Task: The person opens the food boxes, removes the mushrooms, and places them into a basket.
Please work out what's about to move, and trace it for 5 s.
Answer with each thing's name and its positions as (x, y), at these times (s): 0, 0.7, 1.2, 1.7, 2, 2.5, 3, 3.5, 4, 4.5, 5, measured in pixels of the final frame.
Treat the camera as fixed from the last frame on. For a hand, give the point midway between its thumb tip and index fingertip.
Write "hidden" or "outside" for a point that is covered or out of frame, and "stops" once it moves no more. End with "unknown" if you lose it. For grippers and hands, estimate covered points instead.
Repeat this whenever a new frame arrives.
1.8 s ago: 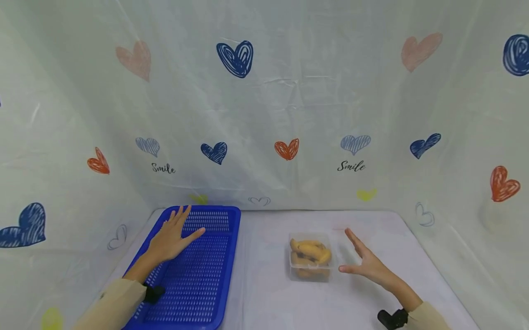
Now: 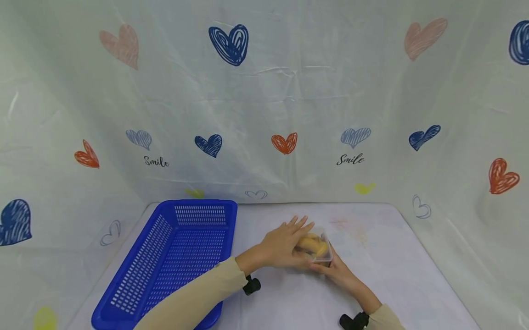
left hand: (312, 243) (318, 255) (319, 258) (320, 258) (319, 255) (318, 232) (309, 215) (289, 198) (284, 201) (281, 206) (281, 212)

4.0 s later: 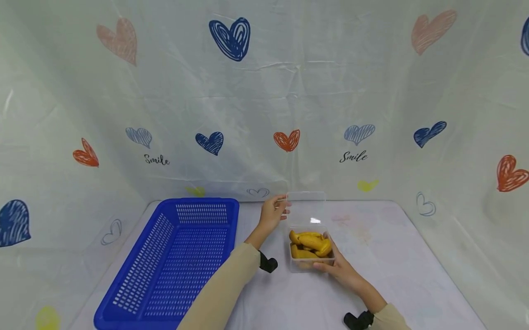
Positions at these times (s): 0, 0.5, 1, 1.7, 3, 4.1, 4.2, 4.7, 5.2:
thick yellow mushroom: (314, 243) (314, 243) (314, 243) (314, 243) (314, 243) (316, 242) (316, 242) (321, 234) (306, 224)
left hand: (286, 200) (284, 204) (283, 211) (284, 212) (314, 238) (317, 246) (317, 245) (321, 236) (305, 227)

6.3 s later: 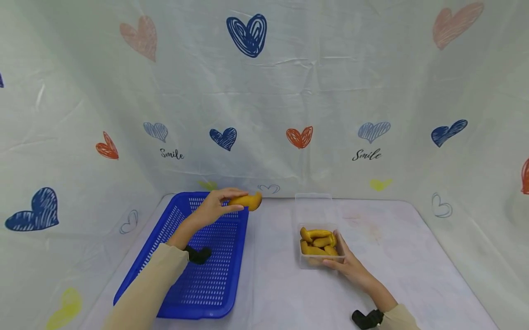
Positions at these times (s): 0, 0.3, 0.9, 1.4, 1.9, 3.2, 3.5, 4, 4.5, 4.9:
thick yellow mushroom: (246, 201) (229, 204) (216, 220) (213, 230) (213, 233) hidden (213, 234) stops
left hand: (243, 202) (225, 205) (211, 221) (210, 232) (206, 230) (269, 209) (290, 215) (312, 230) (315, 235) (317, 237)

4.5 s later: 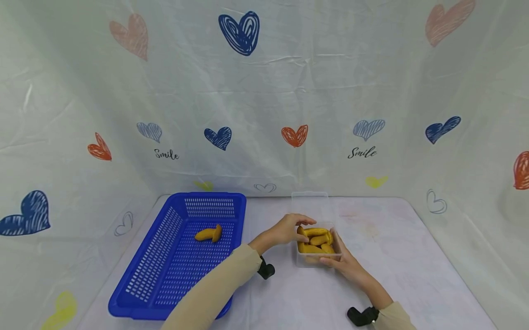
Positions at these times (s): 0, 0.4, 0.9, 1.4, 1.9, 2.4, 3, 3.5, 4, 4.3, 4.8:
yellow mushroom with tapered stem: (312, 232) (313, 232) (313, 232) (313, 232) (312, 224) (294, 212) (255, 214) (224, 224) (215, 237) (215, 242) (215, 246)
left hand: (312, 233) (314, 236) (314, 236) (313, 235) (311, 226) (292, 214) (251, 216) (217, 225) (206, 238) (207, 245) (208, 249)

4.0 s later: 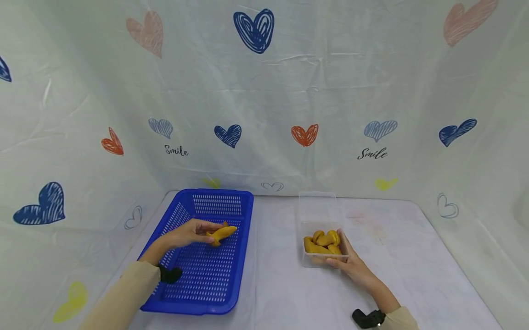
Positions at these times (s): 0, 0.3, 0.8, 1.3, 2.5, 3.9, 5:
left hand: (214, 235) (214, 241) (215, 245) (213, 239) (261, 212) (329, 235) (328, 241)

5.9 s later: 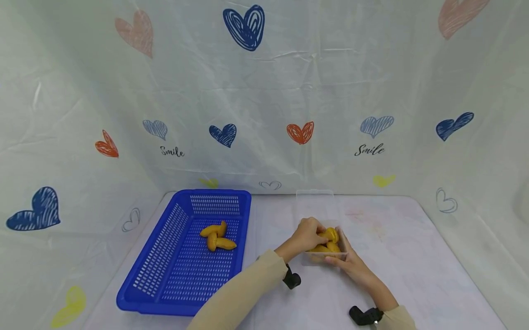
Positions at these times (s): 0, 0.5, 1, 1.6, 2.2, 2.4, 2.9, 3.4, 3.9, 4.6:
yellow mushroom with round cap: (327, 237) (326, 236) (327, 230) (310, 215) (272, 208) (258, 203) (225, 201) (215, 210) (218, 215) (217, 218)
left hand: (326, 238) (325, 237) (325, 229) (305, 216) (266, 209) (252, 206) (218, 204) (208, 211) (211, 215) (207, 216)

